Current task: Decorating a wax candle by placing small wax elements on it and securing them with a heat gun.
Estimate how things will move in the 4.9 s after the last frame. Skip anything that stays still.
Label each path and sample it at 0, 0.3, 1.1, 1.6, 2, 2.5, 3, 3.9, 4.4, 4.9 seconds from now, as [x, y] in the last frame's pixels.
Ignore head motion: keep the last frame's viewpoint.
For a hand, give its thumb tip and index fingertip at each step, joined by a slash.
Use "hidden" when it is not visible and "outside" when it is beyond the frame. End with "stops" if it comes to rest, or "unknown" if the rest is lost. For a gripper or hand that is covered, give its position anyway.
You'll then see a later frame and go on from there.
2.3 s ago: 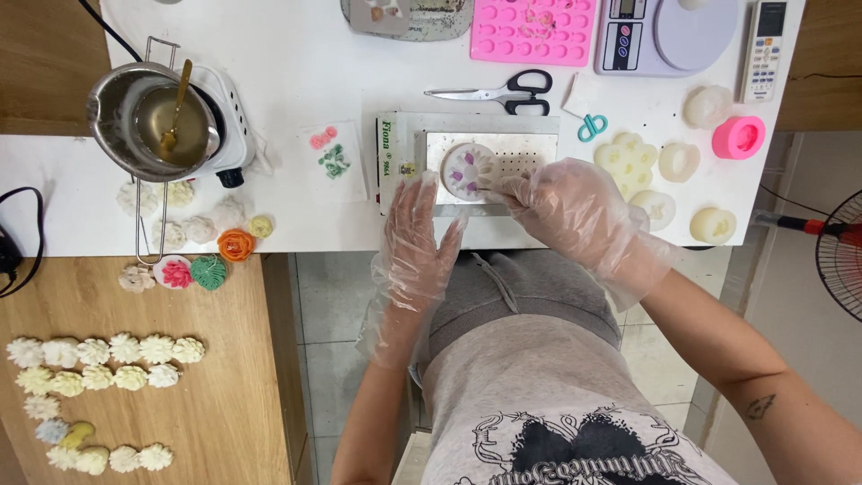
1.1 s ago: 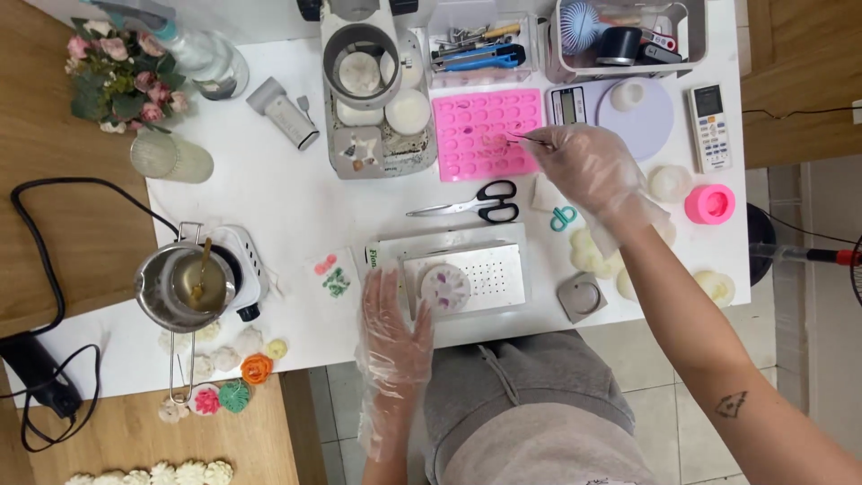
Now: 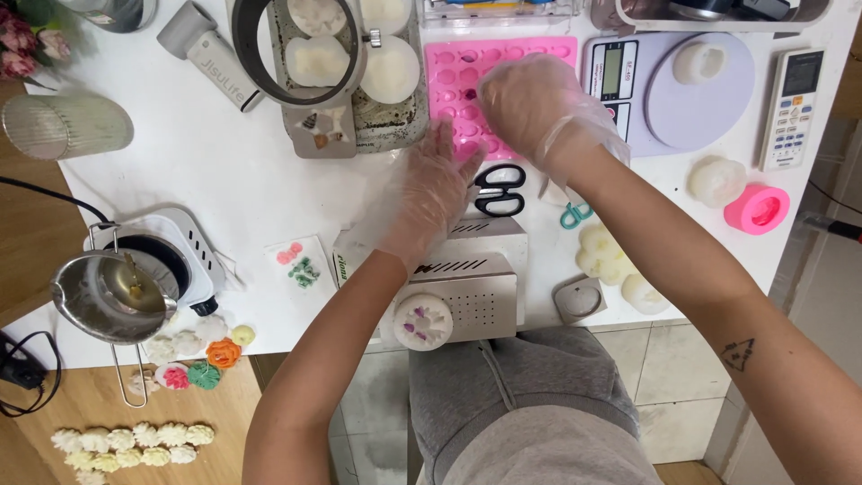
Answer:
metal tweezers: hidden hidden [489, 99] [526, 148] [498, 297] [493, 182] [458, 156] [480, 293] [451, 317] [444, 305]
small purple wax petal: [470, 94] [470, 94] [470, 94] [504, 133] [484, 139] [463, 145] [445, 151] [451, 286] [432, 320] [429, 316]
left hand: [475, 188]/[483, 142] [474, 193]/[484, 142] [471, 189]/[485, 140] [471, 190]/[478, 135] [386, 257]/[361, 206] [361, 304]/[335, 270] [352, 317]/[324, 282] [383, 358]/[335, 319] [415, 380]/[366, 344] [404, 385]/[356, 349]
right hand: [511, 99]/[514, 100] [508, 103]/[511, 102] [502, 114]/[510, 124] [543, 155]/[538, 154] [508, 306]/[503, 297] [489, 192]/[496, 182] [465, 159]/[467, 156] [494, 297]/[489, 285] [452, 326]/[472, 311] [454, 298]/[487, 300]

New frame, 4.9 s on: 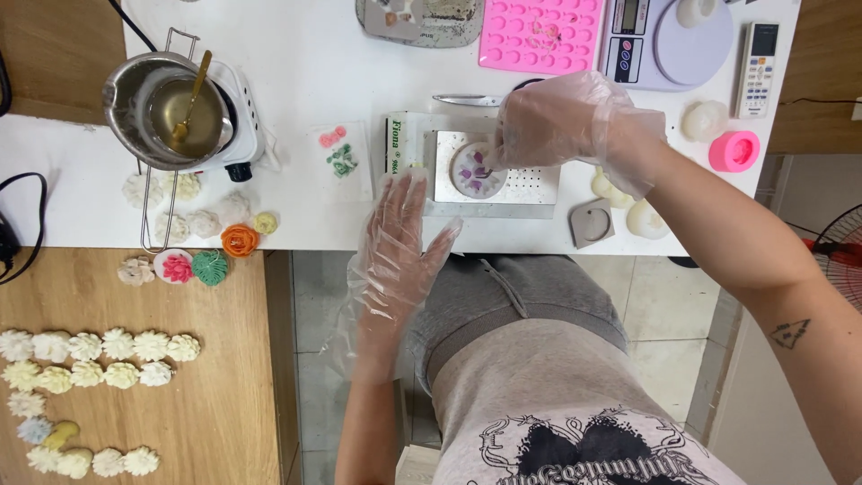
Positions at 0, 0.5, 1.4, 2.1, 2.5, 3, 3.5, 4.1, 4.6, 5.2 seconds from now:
metal tweezers: [493, 164] [491, 166] [559, 19] [531, 4] outside outside [530, 2] outside stops
small purple wax petal: [480, 172] [474, 173] [497, 145] stops
left hand: [455, 229]/[418, 177] [457, 226]/[423, 173] [467, 149]/[437, 106] [453, 112]/[426, 66] [456, 107]/[430, 58] [454, 113]/[426, 62] [454, 113]/[425, 65] [454, 112]/[427, 61] [464, 114]/[440, 64] [531, 70]/[528, 19]
right hand: [504, 154]/[534, 156] [500, 158]/[505, 158] [549, 18]/[569, 38] [545, 4]/[554, 10] outside outside outside/[563, 3] outside/[558, 2] outside outside

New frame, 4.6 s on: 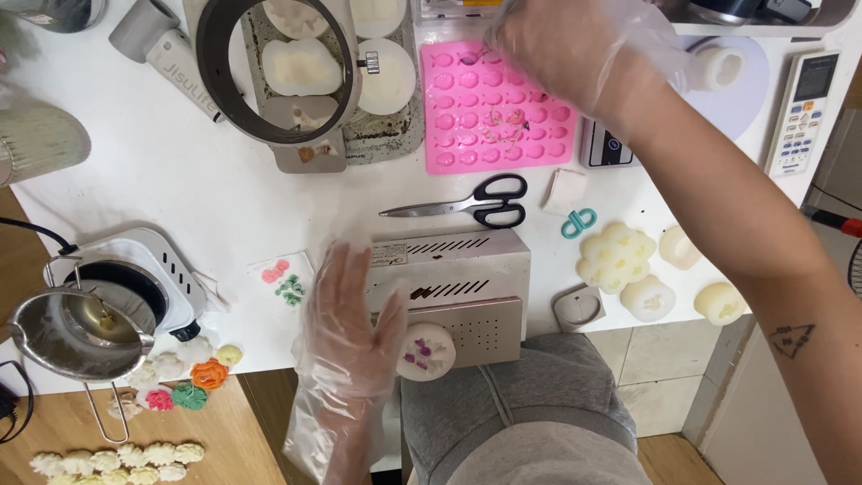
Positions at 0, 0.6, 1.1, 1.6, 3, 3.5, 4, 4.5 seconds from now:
metal tweezers: [486, 51] [487, 52] [492, 49] [546, 100] [475, 298] [470, 311] [480, 298] [563, 288]
small purple wax petal: [469, 59] [469, 59] [467, 52] [508, 100] [445, 313] [443, 326] stops
left hand: [397, 291]/[357, 243] [495, 141]/[487, 72] [495, 145]/[487, 78] [496, 147]/[483, 79] [362, 362]/[328, 321] [369, 363]/[336, 318] [382, 383]/[343, 340] [412, 378]/[349, 344]
right hand: [532, 45]/[538, 47] [518, 50]/[526, 52] [501, 49]/[554, 55] [572, 113]/[563, 100] [511, 333]/[513, 324] [502, 358]/[485, 323] [530, 353]/[507, 320] [570, 318]/[570, 293]

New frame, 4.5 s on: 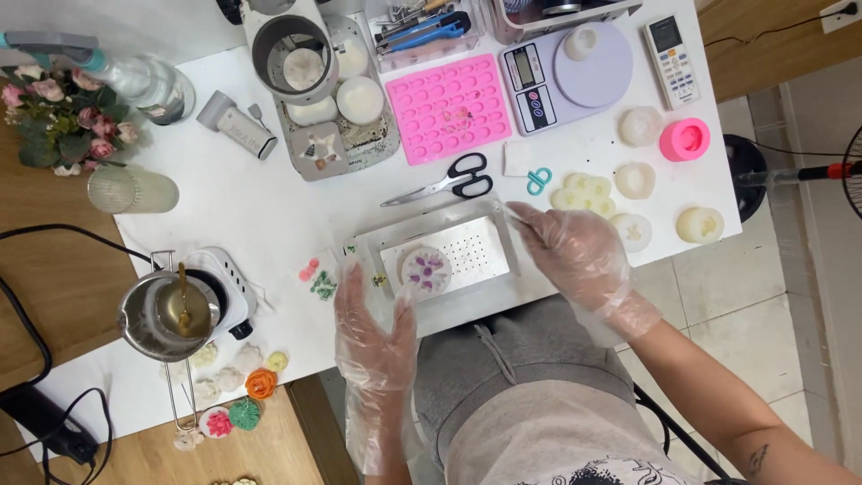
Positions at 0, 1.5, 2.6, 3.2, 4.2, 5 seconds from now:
metal tweezers: [513, 214] [470, 100] [460, 80] stops
black heat gun: [40, 420] [40, 420] [40, 420] [34, 350] outside outside
left hand: [409, 299]/[355, 267] [474, 264]/[407, 219] outside [125, 381]/[40, 390] outside outside
right hand: [520, 226]/[510, 204] [468, 89]/[466, 77] [307, 402]/[276, 404] [428, 418]/[414, 400] [322, 479]/[282, 477] outside

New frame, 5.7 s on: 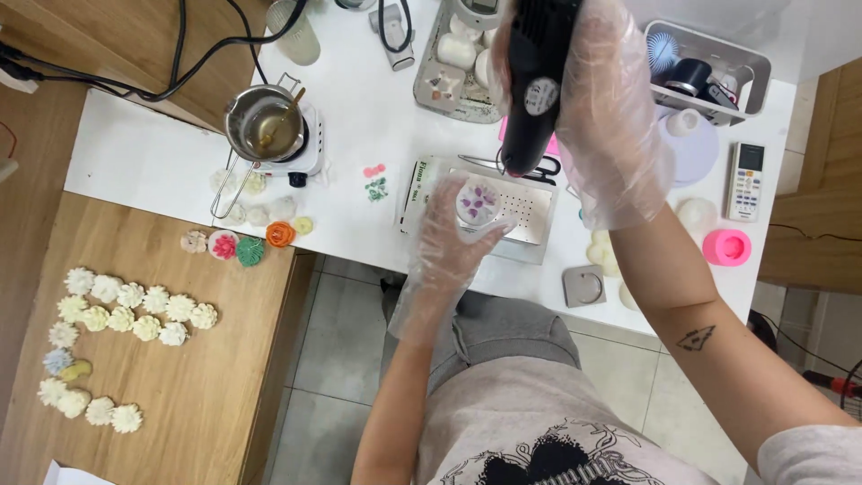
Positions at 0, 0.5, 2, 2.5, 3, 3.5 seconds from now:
black heat gun: [536, 78] [548, 118] [557, 118] [562, 116] stops
left hand: [502, 225]/[458, 177] [519, 201]/[487, 162] [510, 201]/[490, 172] [501, 202]/[481, 169] [500, 202]/[472, 161] [500, 204]/[465, 156]
right hand: [604, 20]/[513, 38] [604, 98]/[529, 103] [600, 114]/[539, 97] [601, 132]/[541, 101] [597, 127]/[549, 106] [607, 137]/[544, 106]

